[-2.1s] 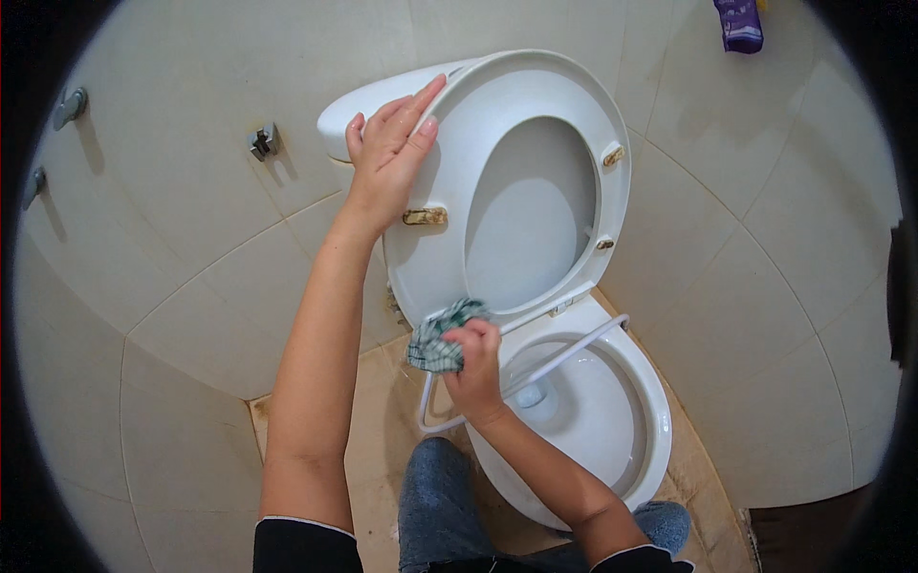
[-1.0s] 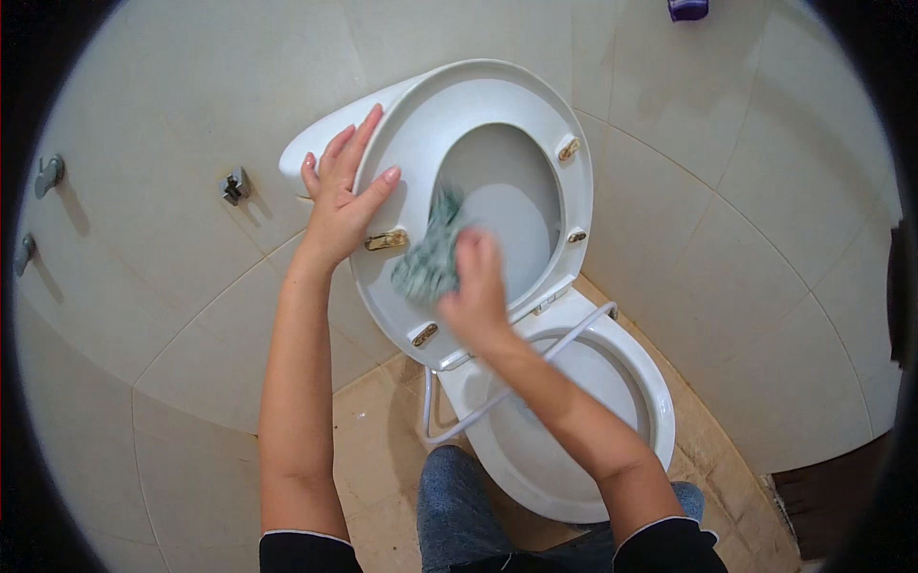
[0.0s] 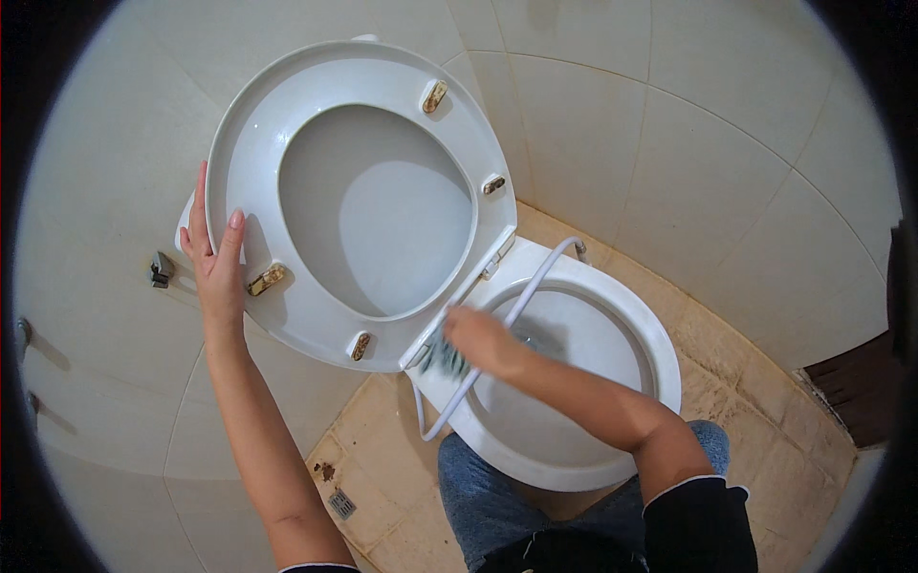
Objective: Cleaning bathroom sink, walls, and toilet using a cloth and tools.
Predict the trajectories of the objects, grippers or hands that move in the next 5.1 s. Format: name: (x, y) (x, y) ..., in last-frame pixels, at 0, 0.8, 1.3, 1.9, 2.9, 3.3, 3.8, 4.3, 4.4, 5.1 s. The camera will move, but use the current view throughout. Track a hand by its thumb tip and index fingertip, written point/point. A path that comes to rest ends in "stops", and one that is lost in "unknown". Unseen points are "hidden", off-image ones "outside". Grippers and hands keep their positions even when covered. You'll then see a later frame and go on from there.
green checked cloth: (443, 355) (468, 371) (553, 311) (520, 297) (450, 224) (174, 409) (156, 557) (244, 548) outside (448, 442)
white bidet sprayer with hose: (519, 307) (528, 297) (543, 290) (529, 234) (489, 299) (118, 309) hidden hidden (95, 510) (429, 569)
left hand: (238, 211)/(209, 170) (395, 345)/(378, 332) (532, 325)/(525, 324) (466, 344)/(451, 316) (486, 319)/(502, 321) (58, 344)/(91, 321) unknown
right hand: (459, 321)/(459, 321) (497, 348)/(479, 333) (553, 290)/(543, 290) (503, 286)/(508, 271) (490, 220)/(480, 201) (169, 490)/(179, 397) outside/(150, 540) (267, 562)/(237, 537) outside/(240, 568) (433, 461)/(452, 440)

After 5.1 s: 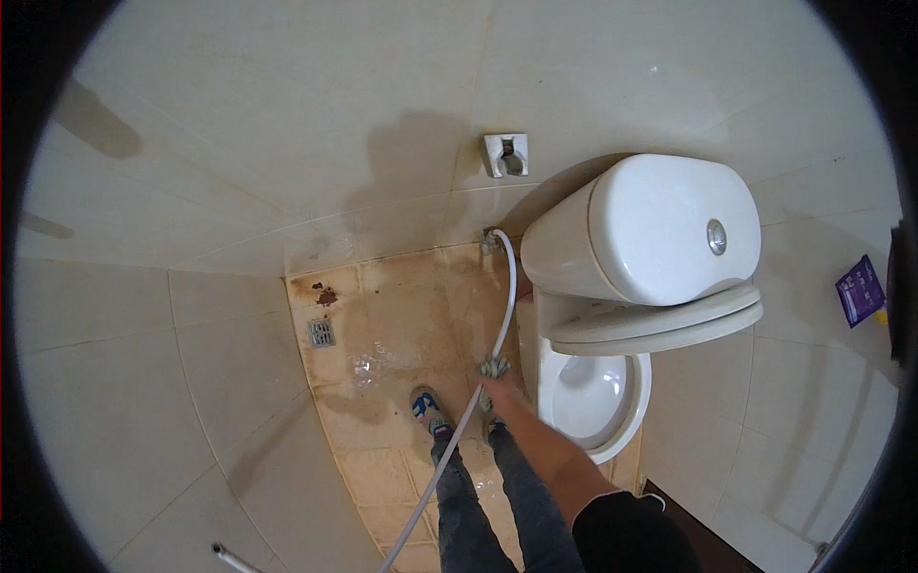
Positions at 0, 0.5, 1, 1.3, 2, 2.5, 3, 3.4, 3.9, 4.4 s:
green checked cloth: (493, 370) (505, 305) (520, 394) (443, 524) (411, 551) (515, 473) (524, 381) (545, 347) (643, 372) (549, 433)
white bidet sprayer with hose: (445, 461) (471, 448) (438, 543) outside outside outside (451, 449) (452, 418) (518, 413) (518, 413)
left hand: outside outside outside outside (383, 568)/(392, 555) (393, 542)/(403, 542) (395, 470)/(398, 469) (385, 436)/(383, 438) (392, 402)/(374, 400) (536, 414)/(535, 397)
right hand: (478, 378)/(492, 367) (496, 320)/(502, 317) (496, 412)/(502, 409) (455, 529)/(448, 507) (433, 562)/(417, 545) (523, 483)/(523, 470) (531, 397)/(530, 380) (552, 358)/(555, 346) (637, 391)/(642, 376) (554, 438)/(558, 424)

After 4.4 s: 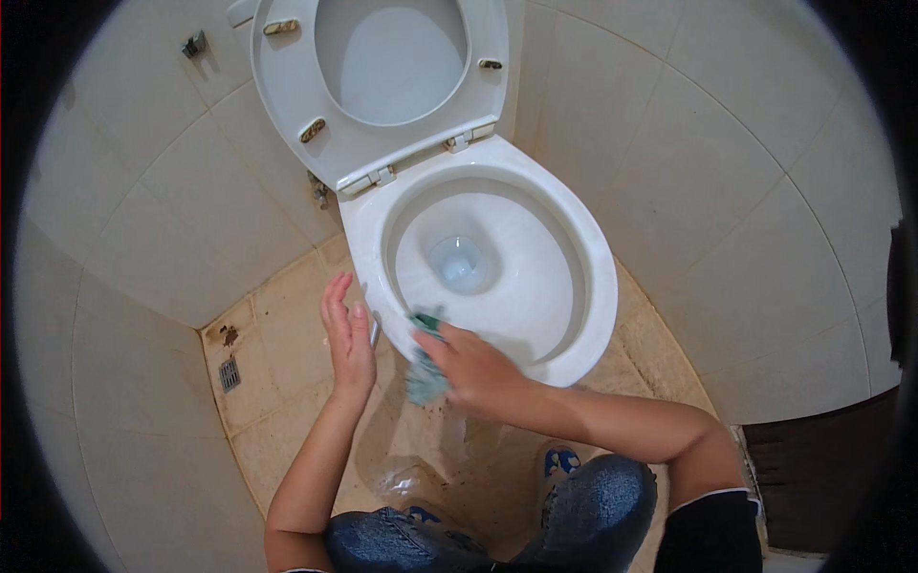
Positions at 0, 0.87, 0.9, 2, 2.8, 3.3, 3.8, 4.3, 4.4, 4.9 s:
green checked cloth: (426, 361) (597, 274) (596, 252) (523, 218) (453, 130) (544, 283) (517, 193) (455, 220) (431, 190) (462, 238)
left hand: (357, 308)/(347, 279) (473, 354)/(469, 317) (473, 353)/(468, 317) (372, 339)/(332, 316) (370, 352)/(328, 327) (369, 343)/(328, 321) (373, 337)/(330, 316) (370, 341)/(329, 318) (370, 340)/(327, 319) (365, 339)/(321, 321)
right hand: (450, 374)/(430, 332) (602, 297)/(595, 273) (605, 273)/(596, 250) (517, 208)/(507, 213) (456, 130)/(441, 139) (540, 295)/(529, 263) (521, 203)/(512, 182) (452, 220)/(446, 209) (440, 207)/(429, 191) (464, 248)/(458, 240)

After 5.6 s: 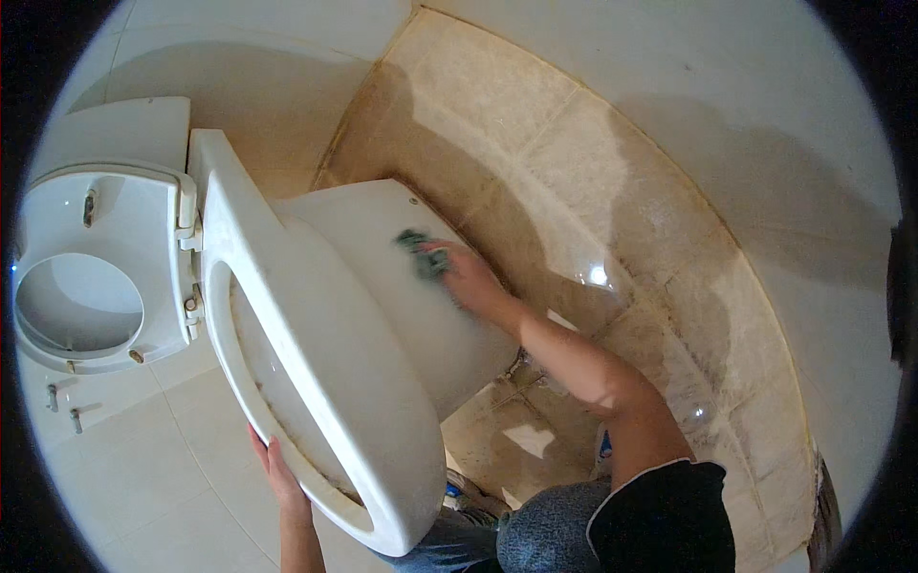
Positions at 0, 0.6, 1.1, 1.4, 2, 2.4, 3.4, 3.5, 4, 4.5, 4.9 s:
green checked cloth: (423, 254) (491, 326) (432, 365) (414, 290) (258, 279) (419, 328) (427, 226) (482, 263) (447, 371) (389, 541) (332, 503)
left hand: (273, 439)/(257, 421) (272, 435)/(256, 414) (271, 430)/(257, 409) (272, 428)/(256, 407) (273, 427)/(257, 407) (272, 431)/(256, 410) (272, 436)/(256, 417) (273, 435)/(255, 416) (306, 456)/(293, 419) (343, 489)/(340, 449) (343, 474)/(342, 447)
right hand: (446, 279)/(425, 254) (474, 364)/(486, 324) (441, 392)/(437, 349) (433, 311)/(422, 287) (290, 305)/(273, 278) (421, 336)/(407, 306) (432, 246)/(434, 242) (467, 276)/(472, 269) (462, 338)/(443, 330) (391, 540)/(386, 540) (344, 498)/(332, 511)

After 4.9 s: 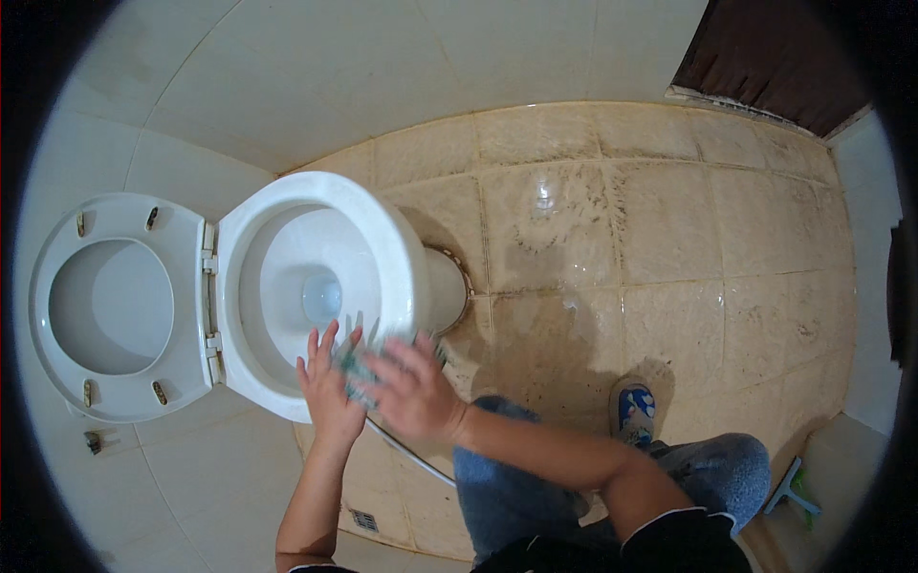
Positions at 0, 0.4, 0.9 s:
green checked cloth: (366, 372) (422, 301) (362, 245)
left hand: (373, 370)/(354, 335) (379, 381)/(343, 338) (376, 397)/(327, 349)
right hand: (381, 378)/(361, 358) (427, 314)/(411, 300) (384, 255)/(379, 251)

